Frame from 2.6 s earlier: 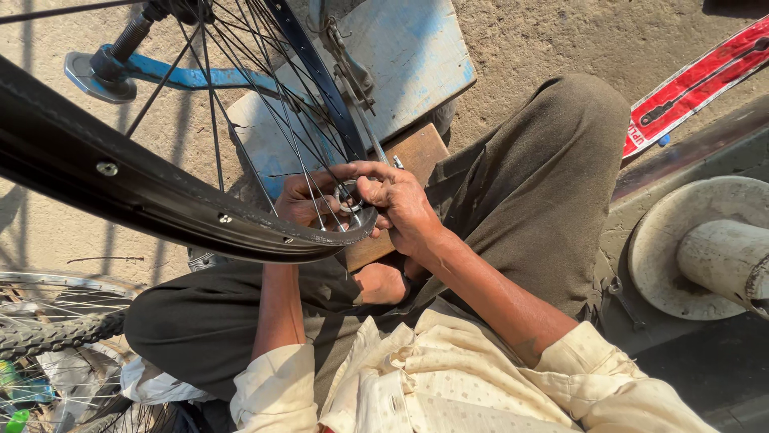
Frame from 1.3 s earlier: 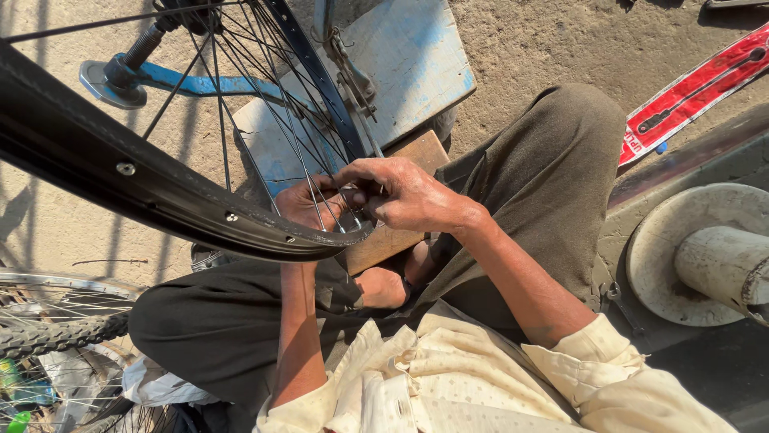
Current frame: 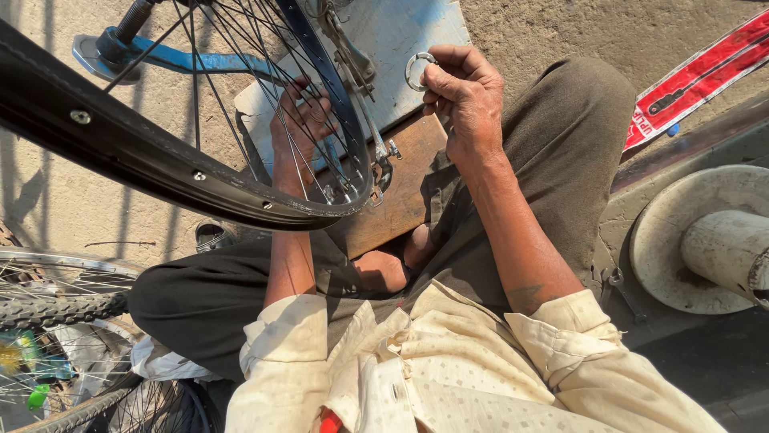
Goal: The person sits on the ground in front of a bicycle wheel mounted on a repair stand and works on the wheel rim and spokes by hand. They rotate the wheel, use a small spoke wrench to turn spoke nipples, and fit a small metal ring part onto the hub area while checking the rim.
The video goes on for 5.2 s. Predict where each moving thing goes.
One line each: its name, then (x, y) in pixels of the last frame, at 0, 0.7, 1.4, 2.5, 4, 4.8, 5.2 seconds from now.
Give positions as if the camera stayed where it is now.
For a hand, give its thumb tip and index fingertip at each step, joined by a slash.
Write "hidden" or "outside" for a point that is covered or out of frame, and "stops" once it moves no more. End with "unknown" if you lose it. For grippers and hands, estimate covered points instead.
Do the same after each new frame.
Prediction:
ring-shaped metal spoke wrench: (421, 71) (341, 149) (348, 165) (347, 181) (355, 181) (357, 165) (340, 159)
left hand: (317, 98)/(308, 83) (318, 122)/(311, 99) (340, 169)/(342, 155) (343, 175)/(349, 159) (360, 164)/(345, 162) (312, 141)/(334, 153) (311, 141)/(316, 143)
right hand: (430, 68)/(431, 55) (346, 148)/(337, 132) (354, 149)/(347, 140) (371, 184)/(354, 155) (364, 179)/(358, 154) (367, 172)/(360, 149) (349, 170)/(344, 146)

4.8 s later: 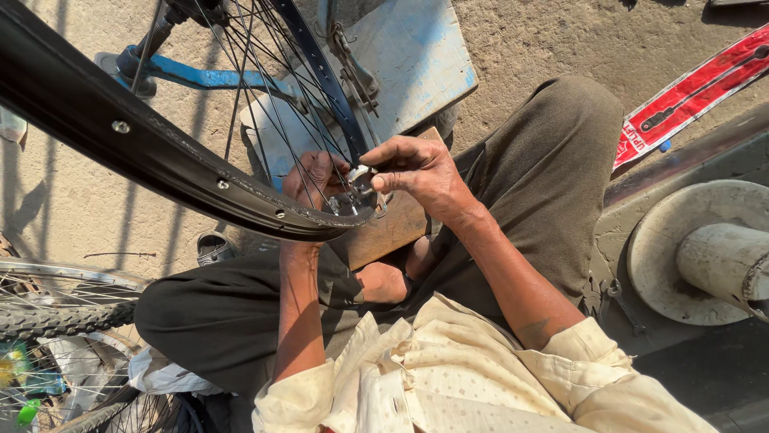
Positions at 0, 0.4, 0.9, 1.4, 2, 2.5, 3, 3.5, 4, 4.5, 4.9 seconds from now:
black spoked bicycle wheel: (210, 102) (208, 107) (208, 103) (212, 108) (212, 105) (210, 105) (215, 101) (210, 99) (254, 107) (266, 116) (234, 125)
ring-shaped metal spoke wrench: (362, 178) (345, 172) (350, 188) (356, 184) (351, 182) (353, 176) (358, 187) (348, 190) (362, 186) (359, 156) (370, 150)
left hand: (318, 154)/(339, 166) (318, 154)/(322, 156) (340, 178)/(351, 160) (365, 171)/(362, 171) (350, 169)/(352, 156) (357, 178)/(356, 161) (367, 172)/(355, 160) (340, 190)/(352, 168) (359, 173)/(357, 159) (336, 153)/(344, 140) (346, 147)/(335, 135)
right hand: (371, 185)/(365, 162) (353, 183)/(349, 159) (358, 190)/(346, 173) (406, 142)/(399, 131) (369, 181)/(348, 163) (379, 164)/(366, 149) (366, 182)/(356, 172) (360, 177)/(341, 167) (370, 187)/(356, 155) (371, 160)/(352, 141) (375, 148)/(372, 131)

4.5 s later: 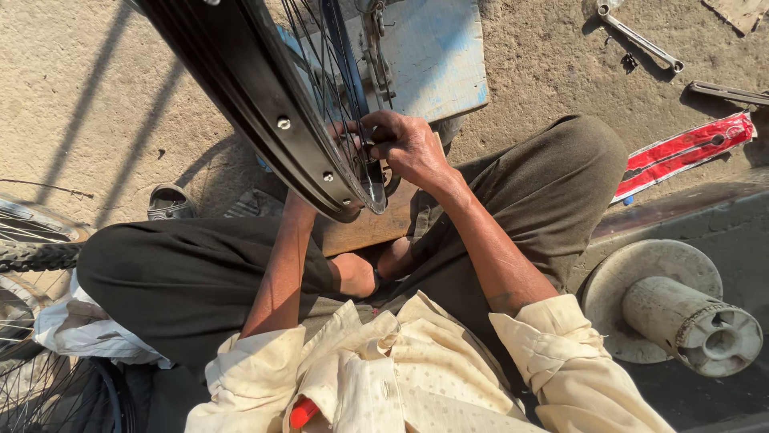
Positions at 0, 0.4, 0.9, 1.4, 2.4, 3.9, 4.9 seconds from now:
black spoked bicycle wheel: (282, 78) (249, 79) (244, 81) (309, 84) (481, 29) (476, 15) (400, 29)
ring-shaped metal spoke wrench: (367, 144) (381, 142) (365, 157) (377, 162) (400, 169) (403, 169) (380, 167)
left hand: (347, 136)/(356, 124) (361, 133)/(350, 117) (364, 128)/(344, 123) (355, 161)/(358, 145) (414, 154)/(396, 143) (407, 145)/(387, 134) (354, 157)/(390, 126)
right hand: (378, 151)/(363, 127) (388, 141)/(388, 123) (369, 160)/(368, 143) (372, 168)/(362, 150) (401, 172)/(400, 157) (406, 172)/(407, 150) (421, 189)/(402, 144)

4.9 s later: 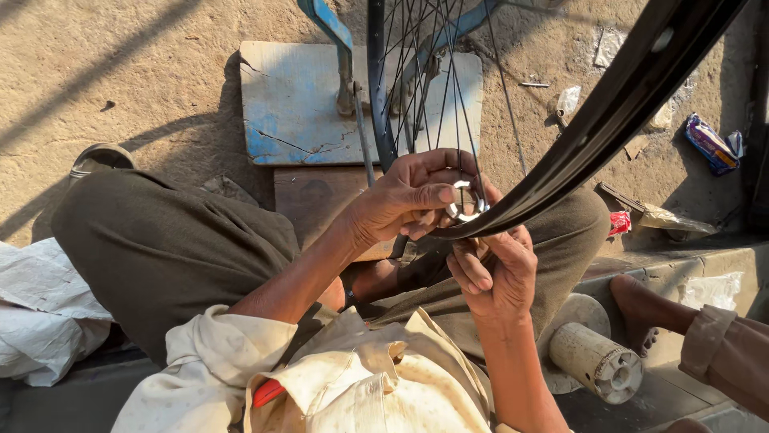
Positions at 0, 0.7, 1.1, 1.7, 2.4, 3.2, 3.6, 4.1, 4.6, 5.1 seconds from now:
black spoked bicycle wheel: (523, 96) (514, 96) (517, 90) (522, 98) (515, 119) (379, 73) (433, 90) (346, 72) (332, 70) (317, 68)
ring-shaped metal spoke wrench: (465, 201) (438, 193) (416, 187) (441, 169) (470, 176) (474, 162) (461, 159) (458, 160) stops
left hand: (452, 187)/(476, 167) (420, 188)/(408, 160) (430, 173)/(414, 155) (433, 135)/(411, 101) (488, 123)/(458, 148) (372, 101)/(342, 57) (484, 153)/(440, 73) (374, 260)/(358, 223) (368, 258)/(358, 223) (355, 258)/(348, 226)
right hand: (491, 228)/(474, 184) (443, 212)/(445, 187) (432, 208)/(421, 169) (453, 167)/(454, 153) (480, 172)/(482, 160) (491, 160)/(487, 150) (474, 158)/(469, 147) (470, 157)/(466, 146) stops

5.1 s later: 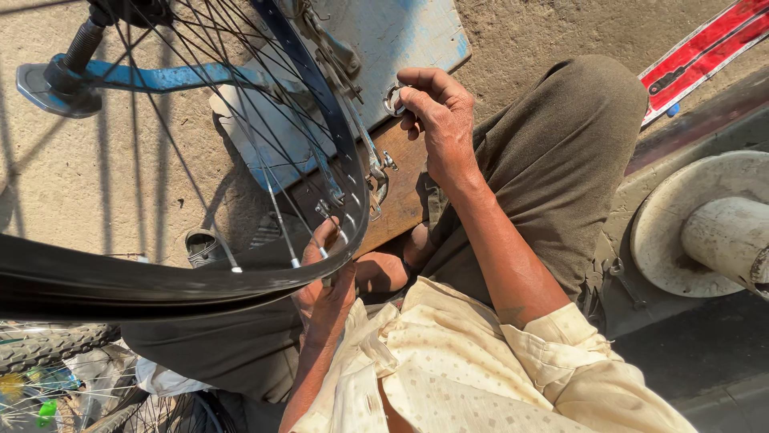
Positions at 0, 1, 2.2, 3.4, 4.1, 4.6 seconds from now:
black spoked bicycle wheel: (180, 138) outside (296, 93) (386, 27) stops
left hand: (346, 257)/(330, 229) (278, 174)/(276, 152) (351, 177)/(376, 164) (386, 173)/(401, 168) stops
right hand: (406, 91)/(400, 77) (417, 74)/(405, 64) (275, 190)/(278, 123) (403, 100)/(392, 86) (412, 80)/(400, 57) (396, 65)/(391, 47)

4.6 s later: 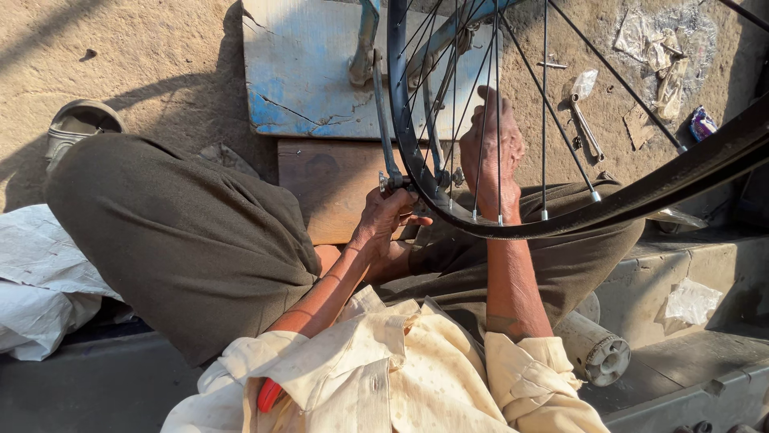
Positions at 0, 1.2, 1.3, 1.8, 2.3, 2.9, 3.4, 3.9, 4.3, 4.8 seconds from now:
black spoked bicycle wheel: (565, 96) (558, 108) (553, 101) (552, 108) (552, 120) (540, 122) (548, 118) (559, 126) stops
left hand: (413, 189)/(419, 195) (402, 184)/(408, 194) (401, 181)/(403, 194) (363, 185)/(360, 166) (363, 134)/(372, 139) (386, 146)/(390, 164) (383, 146)/(395, 160) stops
right hand: (479, 119)/(479, 104) (475, 224)/(483, 202) (449, 234)/(451, 215) (467, 227)/(470, 217) (478, 238)/(480, 228) (684, 226)/(676, 200) (557, 244)/(568, 222) (469, 240)/(474, 214) (464, 233)/(476, 203) (452, 226)/(465, 193)

